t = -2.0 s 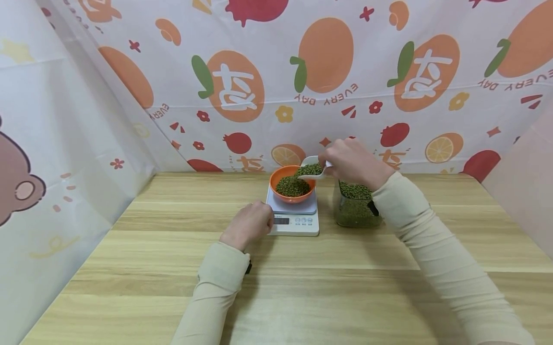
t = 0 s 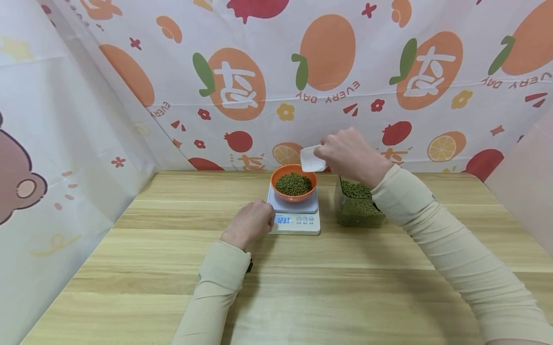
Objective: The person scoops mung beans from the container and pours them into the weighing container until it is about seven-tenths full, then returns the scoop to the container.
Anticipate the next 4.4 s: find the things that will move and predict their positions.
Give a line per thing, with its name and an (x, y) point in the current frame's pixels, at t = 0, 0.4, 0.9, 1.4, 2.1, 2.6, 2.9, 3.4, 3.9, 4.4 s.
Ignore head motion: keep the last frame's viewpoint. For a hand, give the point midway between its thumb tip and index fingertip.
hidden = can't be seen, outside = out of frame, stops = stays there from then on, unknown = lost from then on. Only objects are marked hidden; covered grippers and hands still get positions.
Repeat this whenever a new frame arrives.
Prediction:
white plastic scoop: (314, 160) (314, 161) (322, 151) (332, 153) (343, 156) (351, 156) (355, 159) (362, 164) (368, 169) (370, 174)
right hand: (311, 158) (310, 160) (319, 152) (331, 156) (342, 158) (350, 158) (354, 161) (362, 166) (367, 170) (368, 173)

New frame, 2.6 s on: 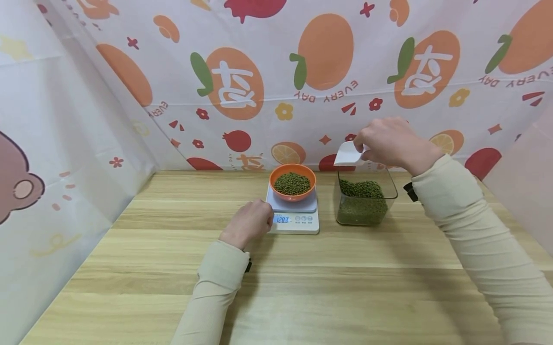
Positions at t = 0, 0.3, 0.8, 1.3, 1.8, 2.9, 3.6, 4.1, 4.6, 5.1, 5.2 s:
white plastic scoop: (349, 155) (353, 159) (361, 164) (366, 169) (368, 173) (372, 183) (376, 195) (375, 198) (371, 201) stops
right hand: (348, 157) (352, 160) (360, 165) (365, 169) (366, 172) (369, 176) (372, 187) (371, 187) (368, 187) (362, 191) (361, 192)

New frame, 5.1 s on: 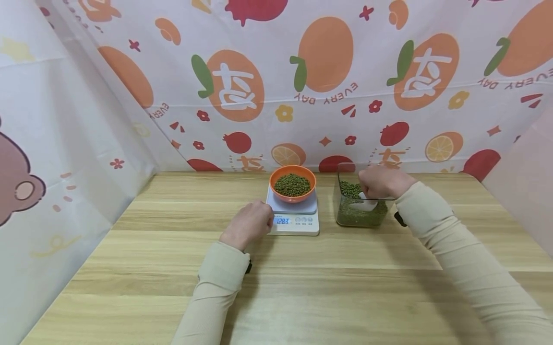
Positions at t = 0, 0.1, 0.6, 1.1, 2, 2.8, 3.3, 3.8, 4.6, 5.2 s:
white plastic scoop: (367, 202) (367, 202) (367, 203) (359, 200) (354, 196) (354, 196) (354, 195) (352, 195) (354, 184) (358, 183)
right hand: (362, 192) (361, 194) (360, 195) (354, 192) (348, 196) (348, 196) (347, 195) (347, 196) (353, 191) (357, 188)

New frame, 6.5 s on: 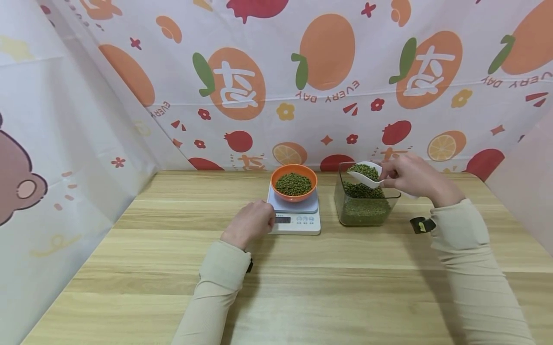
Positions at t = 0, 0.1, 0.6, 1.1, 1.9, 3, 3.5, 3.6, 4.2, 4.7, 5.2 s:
white plastic scoop: (367, 174) (367, 174) (364, 170) (362, 167) (356, 165) (340, 164) (331, 163) (329, 163) (316, 167) (312, 167) (309, 171)
right hand: (368, 185) (368, 184) (367, 181) (364, 178) (358, 176) (342, 175) (333, 172) (331, 172) (317, 173) (312, 173) (307, 175)

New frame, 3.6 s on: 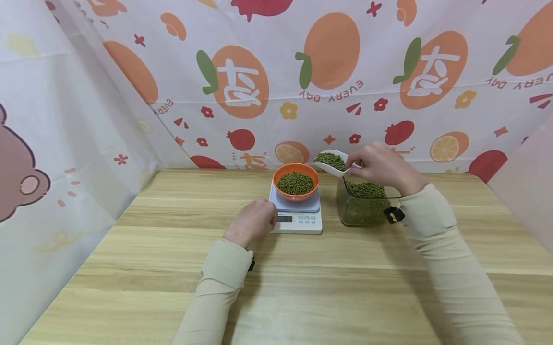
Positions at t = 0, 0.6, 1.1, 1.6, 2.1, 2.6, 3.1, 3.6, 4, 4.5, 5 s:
white plastic scoop: (332, 163) (319, 166) (315, 167) (312, 170) (310, 173) (311, 173) (317, 171) (315, 167) (310, 162) (311, 158) (311, 158)
right hand: (334, 172) (320, 172) (315, 173) (310, 174) (306, 174) (306, 172) (313, 169) (309, 166) (306, 159) stops

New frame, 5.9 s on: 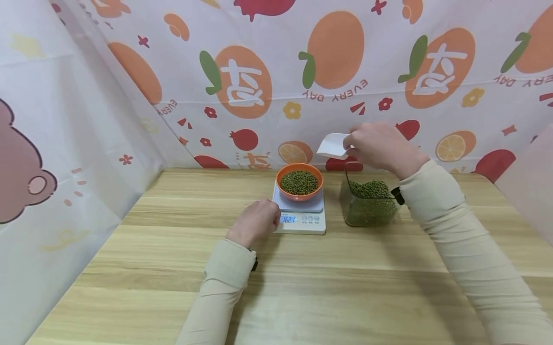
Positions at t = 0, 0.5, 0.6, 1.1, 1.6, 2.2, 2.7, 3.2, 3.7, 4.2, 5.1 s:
white plastic scoop: (334, 147) (345, 146) (346, 148) (350, 151) (359, 155) (367, 160) (370, 164) (376, 171) (377, 176) (378, 182) (381, 190)
right hand: (335, 152) (347, 150) (348, 152) (353, 156) (362, 157) (369, 162) (372, 165) (374, 171) (375, 175) (375, 180) (376, 185)

